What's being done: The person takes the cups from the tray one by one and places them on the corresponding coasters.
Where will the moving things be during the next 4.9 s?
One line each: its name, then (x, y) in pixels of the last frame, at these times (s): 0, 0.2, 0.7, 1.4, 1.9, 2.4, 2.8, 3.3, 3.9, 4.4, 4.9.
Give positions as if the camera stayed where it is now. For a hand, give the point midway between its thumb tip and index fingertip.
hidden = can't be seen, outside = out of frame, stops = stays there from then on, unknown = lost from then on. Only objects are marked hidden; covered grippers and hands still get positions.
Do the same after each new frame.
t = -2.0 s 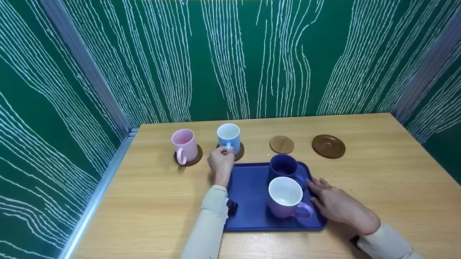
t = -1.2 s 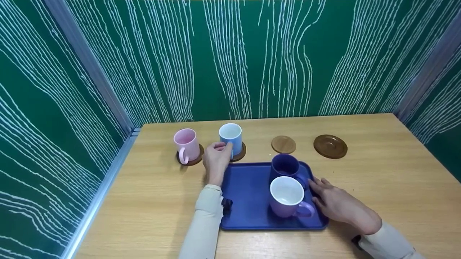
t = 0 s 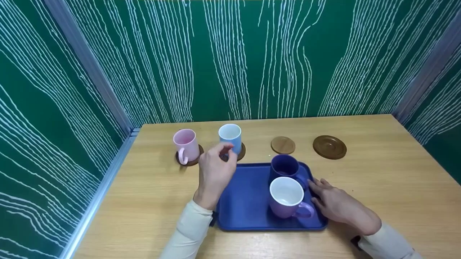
left hand: (243, 147) (243, 158) (237, 174) (236, 186) stops
right hand: (318, 190) (318, 189) (319, 188) (318, 188) (318, 189) (319, 188) (318, 188) (318, 188) (318, 189) (319, 185) (322, 171)

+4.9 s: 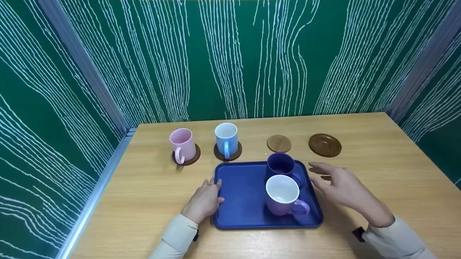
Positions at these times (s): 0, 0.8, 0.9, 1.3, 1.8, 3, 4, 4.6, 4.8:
dark blue mug: (280, 167) (280, 167) (280, 167) (280, 167) (280, 167) (288, 162) (295, 131) (290, 125) (289, 126)
right hand: (318, 169) (306, 176) (306, 177) (305, 180) (306, 182) (312, 175) (312, 143) (305, 136) (303, 137)

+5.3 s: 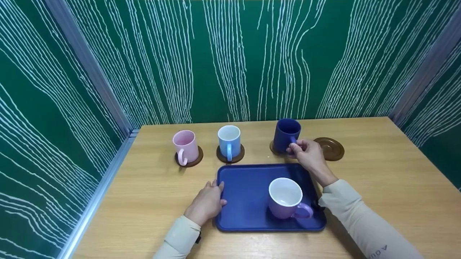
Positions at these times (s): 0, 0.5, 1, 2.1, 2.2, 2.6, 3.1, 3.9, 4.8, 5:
right hand: (300, 144) (297, 146) (295, 147) (294, 146) (294, 146) (299, 143) (313, 138) (313, 157) (312, 193) (313, 199)

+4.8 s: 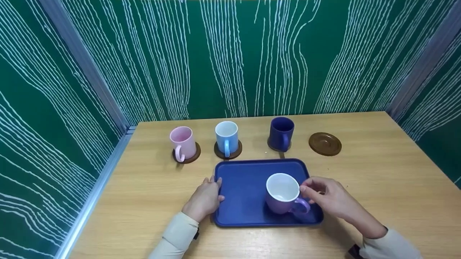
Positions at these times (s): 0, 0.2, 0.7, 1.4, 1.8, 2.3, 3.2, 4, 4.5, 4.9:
purple mug with white interior: (282, 194) (282, 194) (282, 194) (283, 193) (283, 193) (283, 181) (322, 115) (334, 123) (334, 130) (332, 133)
right hand: (309, 188) (310, 194) (310, 202) (312, 207) (312, 207) (311, 191) (343, 128) (348, 130) (346, 136) (345, 139)

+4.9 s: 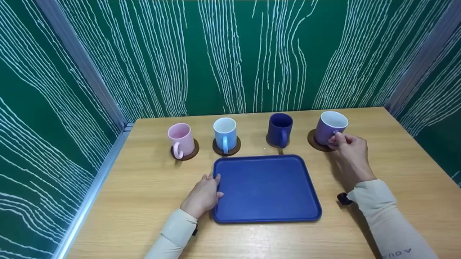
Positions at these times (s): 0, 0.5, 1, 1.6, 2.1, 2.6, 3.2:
right hand: (343, 134) (341, 133) (341, 134) (357, 127) (366, 117) (353, 119) (331, 131)

